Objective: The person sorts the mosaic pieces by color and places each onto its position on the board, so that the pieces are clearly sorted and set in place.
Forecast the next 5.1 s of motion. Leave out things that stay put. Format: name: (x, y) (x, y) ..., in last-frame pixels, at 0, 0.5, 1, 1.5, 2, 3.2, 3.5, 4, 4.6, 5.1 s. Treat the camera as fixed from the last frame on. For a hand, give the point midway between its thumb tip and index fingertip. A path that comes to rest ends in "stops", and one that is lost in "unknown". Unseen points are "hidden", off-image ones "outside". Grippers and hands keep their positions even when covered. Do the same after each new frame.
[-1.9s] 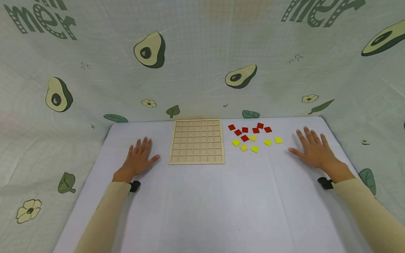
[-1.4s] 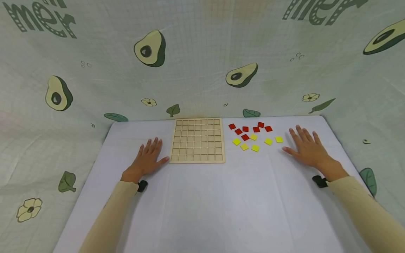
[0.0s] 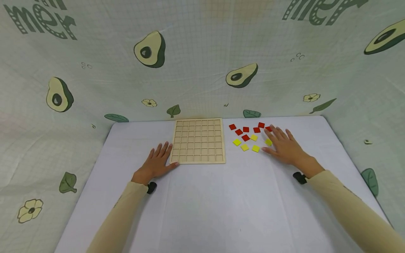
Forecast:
red square mosaic tile: (246, 138) (246, 138) (246, 138) (246, 138) (246, 138) (246, 138) (245, 140) (246, 141) (243, 139) (234, 138)
right hand: (268, 141) (263, 139) (256, 138) (252, 139) (249, 139) (249, 141) (248, 142) (249, 143) (247, 140) (237, 140)

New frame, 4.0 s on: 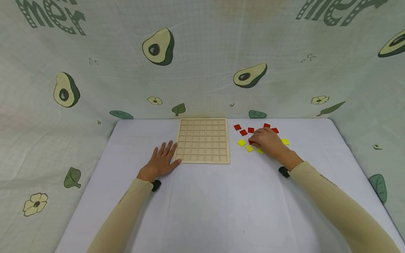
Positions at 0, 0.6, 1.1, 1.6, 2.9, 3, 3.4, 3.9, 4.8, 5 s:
red square mosaic tile: (251, 142) (249, 140) (240, 139) (227, 139) (194, 137) (192, 136) (186, 132) (183, 130) (180, 133) (180, 133)
right hand: (254, 144) (252, 142) (243, 140) (230, 139) (194, 138) (192, 137) (187, 133) (184, 132) (181, 135) (181, 134)

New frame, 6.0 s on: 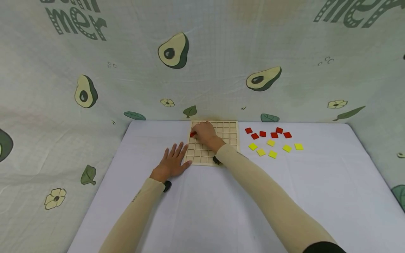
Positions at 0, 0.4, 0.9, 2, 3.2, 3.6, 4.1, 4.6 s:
right hand: (193, 135) (194, 137) (194, 136) (228, 133) (258, 138) (258, 138) stops

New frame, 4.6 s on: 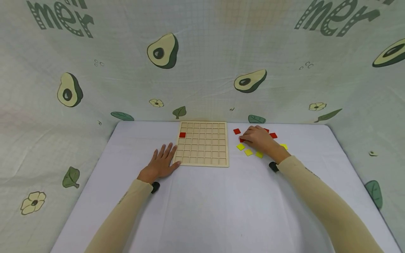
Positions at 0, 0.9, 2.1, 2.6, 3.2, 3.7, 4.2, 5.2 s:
red square mosaic tile: (242, 140) (233, 137) (210, 135) (202, 134) (192, 135) stops
right hand: (244, 141) (237, 139) (212, 135) (203, 134) (192, 136) (190, 135) (189, 136) (197, 132)

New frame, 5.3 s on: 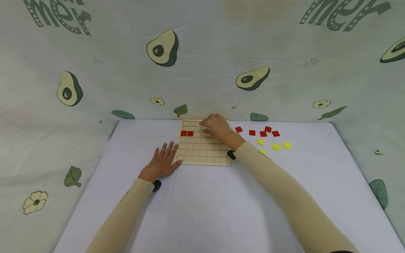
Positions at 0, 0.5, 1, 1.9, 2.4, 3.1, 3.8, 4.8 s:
red square mosaic tile: (239, 129) (239, 129) (239, 129) (239, 132) (237, 133) (225, 135) (209, 134) (201, 132)
right hand: (202, 129) (231, 129) (242, 132) (241, 134) (238, 134) (227, 136) (211, 135) (201, 133)

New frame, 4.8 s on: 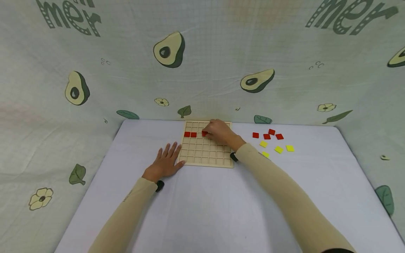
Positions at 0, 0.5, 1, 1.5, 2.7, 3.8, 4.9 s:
right hand: (205, 135) (203, 136) (201, 136) (201, 138) (239, 141) (263, 140) (258, 139)

